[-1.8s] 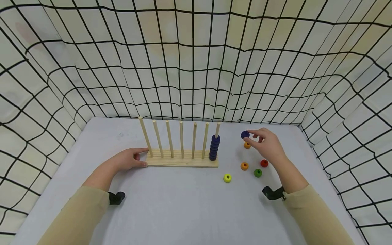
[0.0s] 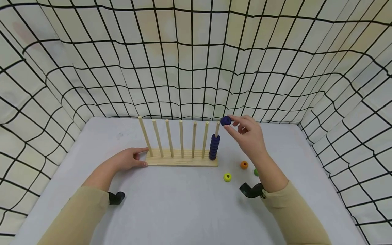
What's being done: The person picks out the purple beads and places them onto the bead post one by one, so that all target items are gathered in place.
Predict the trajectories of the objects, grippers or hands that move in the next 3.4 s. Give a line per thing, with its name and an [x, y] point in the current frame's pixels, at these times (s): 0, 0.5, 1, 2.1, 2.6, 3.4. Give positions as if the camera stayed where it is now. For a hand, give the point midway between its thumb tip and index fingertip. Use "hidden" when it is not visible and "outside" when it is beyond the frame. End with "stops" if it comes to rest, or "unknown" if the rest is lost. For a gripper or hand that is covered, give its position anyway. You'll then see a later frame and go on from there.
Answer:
purple bead: [226, 121] [222, 121] [219, 122] [218, 124] [218, 124] [216, 133]

